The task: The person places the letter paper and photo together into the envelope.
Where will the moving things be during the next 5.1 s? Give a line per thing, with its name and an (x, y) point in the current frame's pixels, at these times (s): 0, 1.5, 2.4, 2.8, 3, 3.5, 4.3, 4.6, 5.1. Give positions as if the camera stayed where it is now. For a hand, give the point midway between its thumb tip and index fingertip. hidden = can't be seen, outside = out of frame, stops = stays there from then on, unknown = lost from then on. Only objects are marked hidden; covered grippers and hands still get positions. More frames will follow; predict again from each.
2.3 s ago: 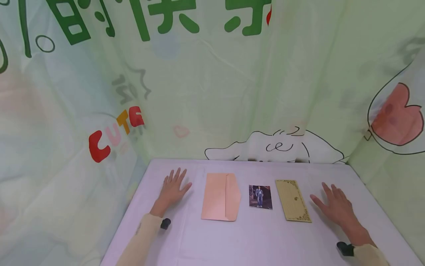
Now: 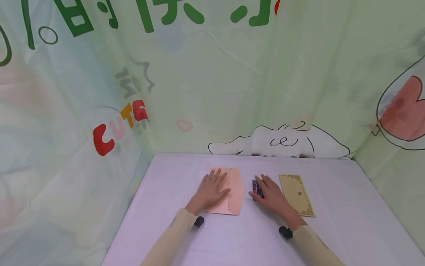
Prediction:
left hand: (237, 181) (238, 190) stops
right hand: (263, 185) (247, 194) unknown

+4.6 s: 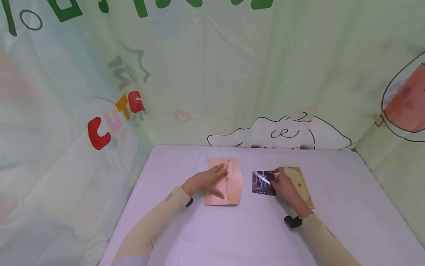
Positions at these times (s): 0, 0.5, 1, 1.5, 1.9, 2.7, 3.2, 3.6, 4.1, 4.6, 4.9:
small dark photo: (264, 183) (265, 182) (261, 181) (252, 181) (245, 181) (233, 182) (229, 183) (228, 184) (227, 185) hidden hidden
right hand: (282, 176) (286, 175) (280, 173) (271, 173) (263, 173) (251, 173) (246, 174) (241, 175) (236, 176) (237, 176) (244, 177)

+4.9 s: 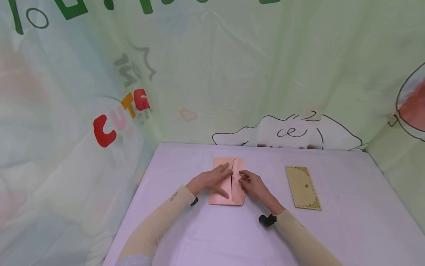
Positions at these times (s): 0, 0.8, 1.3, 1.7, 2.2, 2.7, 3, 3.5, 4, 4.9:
tan folded letter paper: (303, 188) (303, 188) (303, 188) (302, 187) (302, 188) (304, 189) (304, 189) (299, 187) (290, 186) (278, 186)
right hand: (249, 176) (289, 179) (308, 177) (311, 181) (312, 179) (324, 179) (326, 180) (320, 178) (310, 177) (297, 176)

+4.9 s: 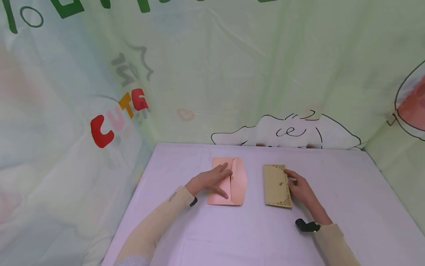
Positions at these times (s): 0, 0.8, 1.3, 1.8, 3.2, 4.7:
tan folded letter paper: (277, 185) (265, 183) (256, 181) (247, 181) (234, 182) hidden
right hand: (296, 176) (283, 172) (274, 171) (266, 171) (250, 171) (244, 171)

